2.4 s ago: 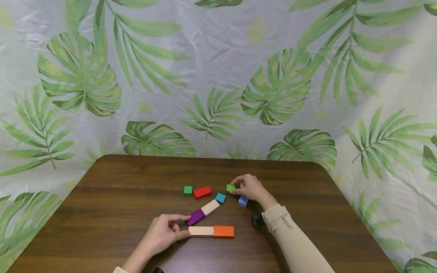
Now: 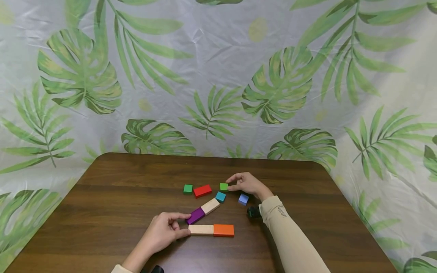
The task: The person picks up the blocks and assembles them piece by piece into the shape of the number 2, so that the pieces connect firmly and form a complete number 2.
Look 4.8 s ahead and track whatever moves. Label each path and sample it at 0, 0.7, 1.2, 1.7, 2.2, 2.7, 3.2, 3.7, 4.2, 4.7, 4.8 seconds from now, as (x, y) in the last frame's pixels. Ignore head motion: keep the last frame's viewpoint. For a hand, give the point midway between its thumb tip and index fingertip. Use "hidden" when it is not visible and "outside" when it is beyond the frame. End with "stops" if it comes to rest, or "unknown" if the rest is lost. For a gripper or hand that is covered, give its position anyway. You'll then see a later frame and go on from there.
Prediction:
right hand: (230, 185) (228, 185) (228, 186) (228, 186) (228, 186) (228, 185) (233, 186) (240, 189) (245, 194) (247, 199) (247, 199)

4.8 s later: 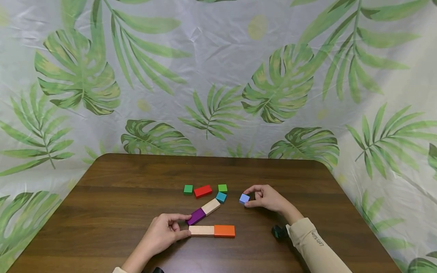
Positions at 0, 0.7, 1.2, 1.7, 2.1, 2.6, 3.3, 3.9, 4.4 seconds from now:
light blue square block: (244, 199) (245, 198) (245, 198) (244, 188) (237, 183) (237, 182) (230, 180) (226, 179) (223, 179)
right hand: (248, 199) (248, 198) (249, 199) (247, 189) (241, 183) (242, 179) (235, 178) (231, 177) (228, 177)

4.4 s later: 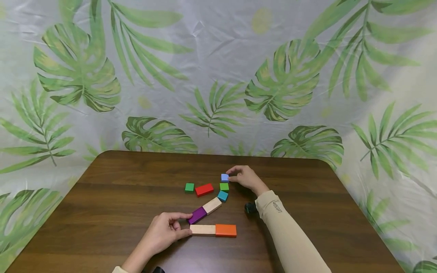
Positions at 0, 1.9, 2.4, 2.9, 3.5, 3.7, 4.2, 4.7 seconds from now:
right hand: (230, 176) (225, 176) (225, 176) (225, 176) (225, 176) (223, 176) (214, 182) (212, 185)

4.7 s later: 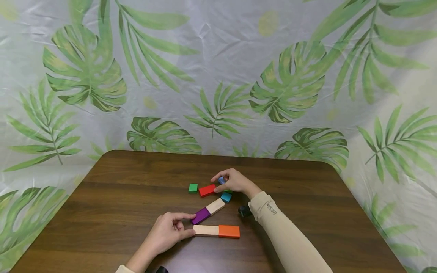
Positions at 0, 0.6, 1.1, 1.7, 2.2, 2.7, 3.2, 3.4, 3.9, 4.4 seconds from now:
red rectangular block: (208, 190) (207, 189) (207, 188) (208, 184) (207, 178) stops
right hand: (216, 185) (215, 186) (215, 186) (217, 183) (215, 177) (215, 175) stops

